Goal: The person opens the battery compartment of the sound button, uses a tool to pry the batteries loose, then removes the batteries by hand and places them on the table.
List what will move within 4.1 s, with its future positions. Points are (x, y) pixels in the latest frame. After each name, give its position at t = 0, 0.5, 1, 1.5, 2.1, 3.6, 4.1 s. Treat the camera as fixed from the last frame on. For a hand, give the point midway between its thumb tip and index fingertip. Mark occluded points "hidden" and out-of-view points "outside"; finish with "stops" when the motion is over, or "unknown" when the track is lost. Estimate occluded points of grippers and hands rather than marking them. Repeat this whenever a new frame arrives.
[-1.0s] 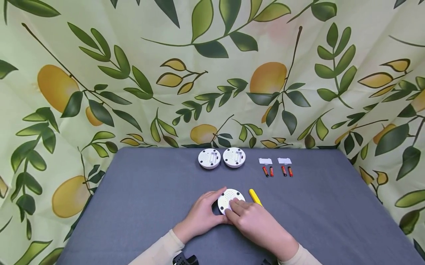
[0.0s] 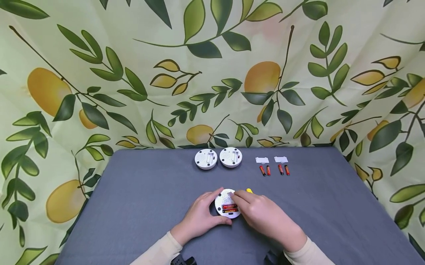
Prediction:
white battery cover: (230, 196) (268, 169) (298, 157) stops
right hand: (238, 203) (274, 171) (305, 159) (303, 161) (304, 162) (250, 190) (249, 194)

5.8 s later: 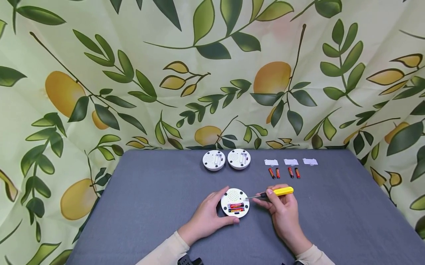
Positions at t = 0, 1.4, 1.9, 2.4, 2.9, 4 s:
yellow-handled screwdriver: (272, 193) (274, 193) (270, 194) (265, 197) (266, 196) (282, 187)
red and black battery: (236, 210) (238, 196) (236, 194) (238, 197) stops
red and black battery: (236, 206) (235, 198) stops
left hand: (236, 205) (235, 215) (236, 217) (239, 219) (240, 218) (236, 218)
right hand: (271, 191) (273, 191) (268, 194) (265, 198) (266, 197) (281, 183)

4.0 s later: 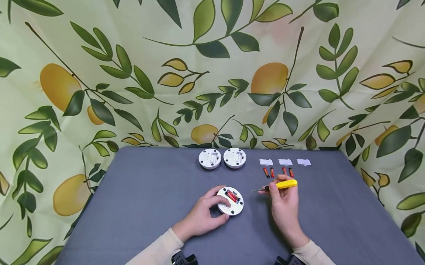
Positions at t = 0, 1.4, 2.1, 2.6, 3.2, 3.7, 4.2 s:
yellow-handled screwdriver: (276, 186) (270, 203) (279, 194) stops
red and black battery: (233, 196) (233, 196) (234, 196) (234, 196) (235, 196) (237, 200) (253, 188)
right hand: (276, 182) (271, 196) (234, 201) (235, 199) (236, 203) (238, 207) (252, 192)

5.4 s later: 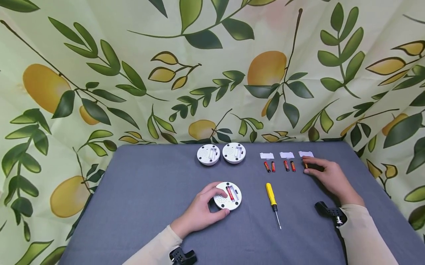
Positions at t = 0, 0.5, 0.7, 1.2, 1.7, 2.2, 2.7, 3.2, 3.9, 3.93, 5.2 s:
red and black battery: (230, 194) (230, 194) (230, 194) (230, 194) (230, 194) (231, 196) (232, 196) (234, 195) (244, 184) (245, 182) (316, 162)
right hand: (306, 166) (307, 167) (308, 167) (307, 158) (255, 179) (231, 199) (231, 200) (232, 199) (244, 187) (246, 185) (320, 160)

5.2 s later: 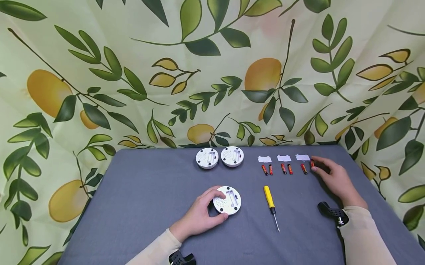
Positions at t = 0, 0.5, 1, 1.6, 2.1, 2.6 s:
round white sound button: (227, 200) (227, 200) (227, 200) (227, 201) (226, 200) (207, 198)
left hand: (228, 210) (228, 210) (228, 210) (228, 209) (226, 212) (208, 209)
right hand: (316, 162) (313, 167) (313, 163) (244, 193) (230, 207) (213, 203)

